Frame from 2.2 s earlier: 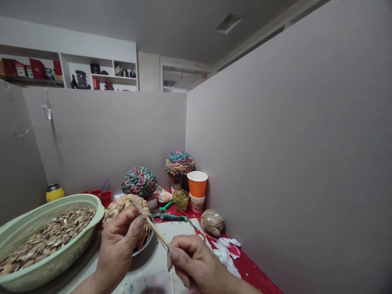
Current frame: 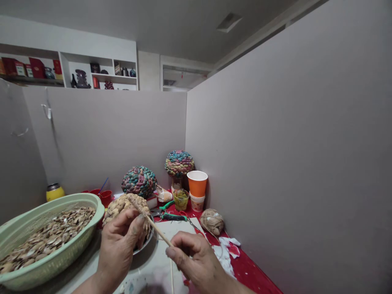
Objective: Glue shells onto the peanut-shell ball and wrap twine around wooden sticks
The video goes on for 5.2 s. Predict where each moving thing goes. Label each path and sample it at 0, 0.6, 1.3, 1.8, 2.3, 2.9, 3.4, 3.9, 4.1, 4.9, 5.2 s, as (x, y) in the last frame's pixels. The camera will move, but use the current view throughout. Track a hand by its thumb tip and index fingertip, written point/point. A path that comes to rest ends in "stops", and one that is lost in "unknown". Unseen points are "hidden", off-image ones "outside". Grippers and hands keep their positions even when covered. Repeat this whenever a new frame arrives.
left hand: (143, 218)/(143, 225) (142, 218)/(144, 230) (141, 219)/(144, 230) (142, 217)/(145, 229) (144, 219)/(146, 232) (143, 219)/(144, 234) (143, 218)/(145, 230) (144, 217)/(145, 227) (144, 218)/(149, 216) (146, 220)/(149, 231) (145, 218)/(147, 229)
right hand: (166, 247)/(175, 262) (168, 245)/(167, 270) (169, 246)/(167, 265) (165, 249)/(174, 261) (168, 247)/(169, 270) (168, 247)/(167, 266) (168, 244)/(170, 261) (172, 242)/(171, 264) (173, 243)/(173, 266) (177, 249)/(177, 274) (170, 243)/(167, 270)

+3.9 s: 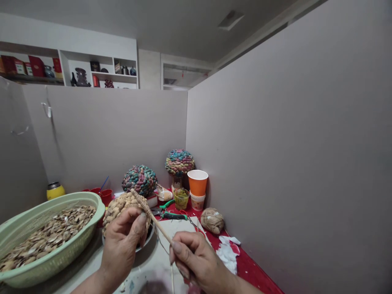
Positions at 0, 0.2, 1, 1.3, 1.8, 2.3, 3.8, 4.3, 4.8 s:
left hand: (144, 216)/(146, 225) (145, 217)/(150, 214) (146, 219)/(150, 230) (145, 217)/(148, 228) (146, 217)/(149, 224) (146, 217)/(146, 229) stops
right hand: (172, 241)/(171, 262) (174, 241)/(174, 265) (177, 248)/(178, 272) (171, 242)/(167, 269) (171, 243)/(170, 261) (167, 249)/(171, 254) (166, 253)/(169, 255) (170, 245)/(169, 261) (166, 246)/(175, 255)

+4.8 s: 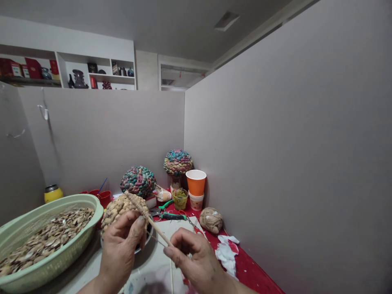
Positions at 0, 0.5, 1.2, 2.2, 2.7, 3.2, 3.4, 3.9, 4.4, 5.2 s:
left hand: (141, 219)/(143, 233) (143, 221)/(147, 230) (145, 222)/(147, 231) (144, 221)/(151, 224) (145, 219)/(150, 222) (145, 221)/(152, 219) (146, 221)/(152, 220) (147, 222)/(152, 227) (146, 222)/(152, 224) (149, 222)/(148, 235)
right hand: (163, 248)/(173, 256) (166, 248)/(170, 262) (165, 248)/(169, 262) (168, 245)/(171, 260) (167, 237)/(165, 251) (169, 235)/(165, 251) (169, 234)/(163, 253) (166, 244)/(166, 250) (168, 244)/(164, 255) (168, 243)/(163, 259)

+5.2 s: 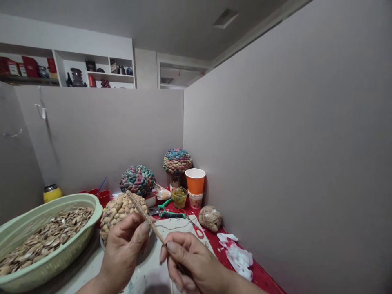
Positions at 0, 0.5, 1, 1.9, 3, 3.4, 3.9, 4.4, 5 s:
left hand: (148, 221)/(148, 234) (145, 220)/(148, 231) (145, 219)/(146, 232) (144, 219)/(144, 229) (143, 217)/(145, 229) (143, 218)/(145, 225) (143, 219)/(145, 227) (142, 219)/(146, 224) (145, 219)/(146, 228)
right hand: (167, 242)/(162, 257) (164, 242)/(165, 258) (166, 241)/(164, 257) (162, 244)/(163, 257) (167, 238)/(164, 261) (163, 241)/(169, 253) (165, 239)/(164, 255) stops

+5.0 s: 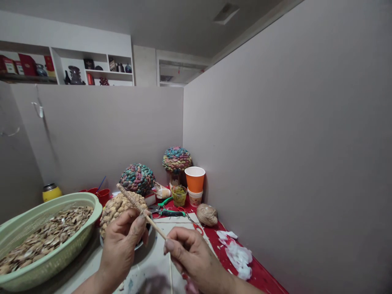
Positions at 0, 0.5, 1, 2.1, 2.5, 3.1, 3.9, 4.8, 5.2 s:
wooden stick wrapped with twine: (149, 220) (149, 219) (152, 217) (151, 218) (150, 218) (152, 217) (150, 216) (167, 143) (142, 163)
left hand: (144, 218)/(145, 226) (143, 217)/(147, 223) (145, 218)/(149, 220) (145, 216)/(148, 222) (145, 215)/(147, 224) (147, 216)/(149, 222) (147, 217)/(150, 225) (162, 148)/(174, 153) (154, 185)/(161, 190)
right hand: (164, 238)/(166, 255) (162, 242)/(167, 254) (166, 237)/(169, 254) (168, 235)/(164, 256) (164, 237)/(170, 249) (170, 231)/(167, 256) (165, 237)/(167, 251) (190, 181)/(188, 193) (190, 226)/(184, 226)

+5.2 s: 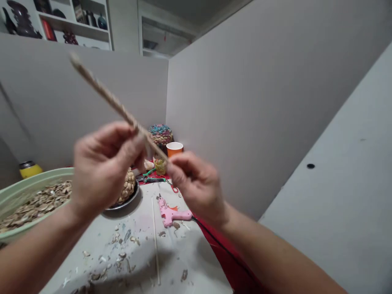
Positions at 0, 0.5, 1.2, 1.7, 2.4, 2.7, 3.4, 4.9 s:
wooden stick wrapped with twine: (135, 125) (143, 190) (142, 191) (141, 191) (137, 192) stops
left hand: (146, 137)/(150, 141) (141, 192)/(143, 195) (138, 193)/(137, 198) (137, 194)/(139, 193) (136, 195)/(141, 198) (135, 195)/(136, 204) (135, 195)/(139, 196) (133, 195)/(130, 207)
right hand: (169, 167)/(165, 169) (156, 207)/(154, 210) (159, 209)/(156, 211) (158, 208)/(157, 218) (159, 205)/(153, 222) (156, 209)/(152, 217) (157, 206)/(152, 220) (155, 208)/(151, 225)

